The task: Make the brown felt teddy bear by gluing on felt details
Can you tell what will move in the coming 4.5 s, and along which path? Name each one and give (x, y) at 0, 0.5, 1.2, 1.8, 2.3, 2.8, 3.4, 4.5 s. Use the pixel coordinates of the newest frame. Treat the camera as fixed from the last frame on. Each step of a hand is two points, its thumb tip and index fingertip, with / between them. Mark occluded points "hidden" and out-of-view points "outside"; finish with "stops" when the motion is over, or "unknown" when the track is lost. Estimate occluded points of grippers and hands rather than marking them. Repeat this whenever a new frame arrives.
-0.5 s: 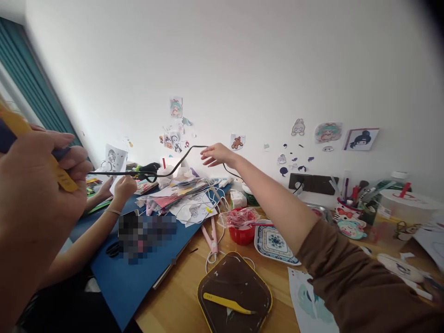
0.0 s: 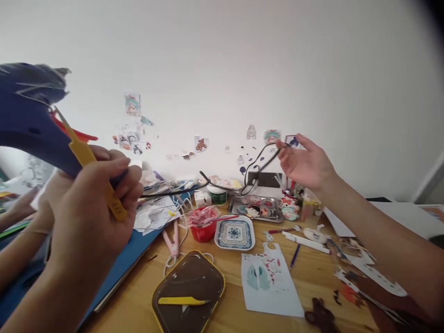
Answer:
blue hot glue gun: hidden (260, 183) (338, 210) (360, 214) (383, 193) outside (408, 269) (383, 278)
yellow tweezers: hidden (281, 206) (354, 235) (368, 238) (358, 221) (284, 255) (299, 280) (309, 305)
right hand: (292, 138)/(280, 144) (410, 207)/(399, 207) (379, 227)/(356, 220) (376, 234)/(356, 217) (366, 214)/(368, 197) outside (392, 276)/(390, 272) (376, 285)/(366, 273)

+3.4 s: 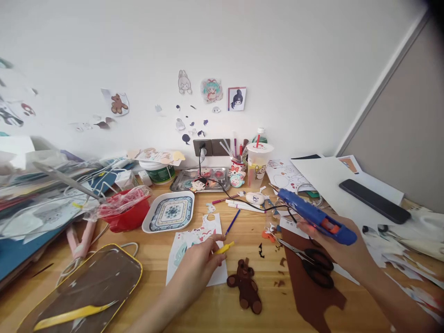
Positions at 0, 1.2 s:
blue hot glue gun: (316, 218) (296, 230)
yellow tweezers: (223, 250) (231, 270)
left hand: (223, 254)/(227, 246) (225, 272)/(233, 274)
right hand: (302, 228)/(302, 223) (289, 238)/(284, 228)

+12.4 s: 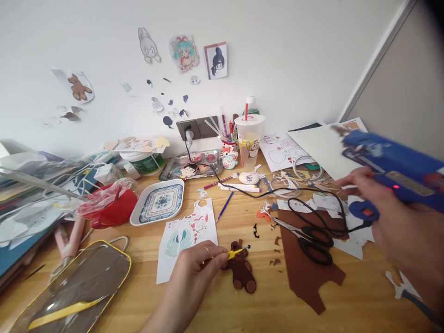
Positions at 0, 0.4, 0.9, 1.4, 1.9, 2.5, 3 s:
blue hot glue gun: (395, 168) (319, 223) (306, 237) (305, 239) (295, 231) (292, 232) (292, 234)
yellow tweezers: (235, 253) (225, 256) (253, 280) (252, 282) (255, 264) (254, 261) (252, 261)
small black felt piece: (248, 247) (237, 233) (267, 255) (274, 256) (270, 249) (268, 252) (268, 253)
left hand: (228, 253)/(232, 267) (226, 252)/(230, 265) (254, 275)/(259, 291) (256, 270)/(257, 289) (236, 278)/(252, 259) (230, 279)/(249, 260) (230, 274)/(246, 257)
right hand: (362, 174)/(350, 176) (295, 231)/(292, 217) (277, 249)/(275, 246) (279, 252)/(281, 252) (275, 245)/(275, 244) stops

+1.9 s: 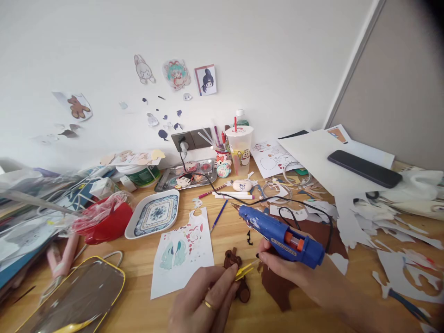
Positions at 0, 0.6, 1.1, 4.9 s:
yellow tweezers: (243, 271) (243, 268) (242, 268) (212, 266)
small black felt piece: (257, 255) (256, 258) (256, 259) (221, 236)
left hand: (227, 286)/(240, 266) (220, 287)/(238, 267) (221, 282)/(235, 265) (213, 259)/(217, 275)

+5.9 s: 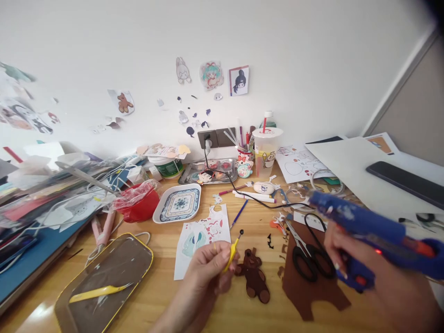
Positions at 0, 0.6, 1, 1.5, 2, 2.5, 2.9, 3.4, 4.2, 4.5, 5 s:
blue hot glue gun: hidden (353, 219) (351, 218) (351, 217) (350, 218) (349, 218) (347, 218) (303, 232) (275, 245) (295, 234) (291, 233)
yellow tweezers: (232, 253) (246, 265) (248, 264) (248, 265) (249, 264) (248, 263) (248, 260) (247, 263) (240, 259) (243, 255) (251, 257)
small black felt piece: (241, 231) (257, 262) (258, 262) (257, 262) (257, 262) hidden hidden hidden hidden hidden hidden
left hand: (231, 249)/(233, 265) (235, 268)/(238, 268) (238, 268)/(240, 266) (232, 272)/(240, 266) (233, 273)/(240, 264) (234, 274)/(240, 264) (234, 269)/(240, 259) (239, 267)/(244, 266) (238, 273)/(237, 257) (237, 262)/(238, 256) (242, 270)/(247, 258)

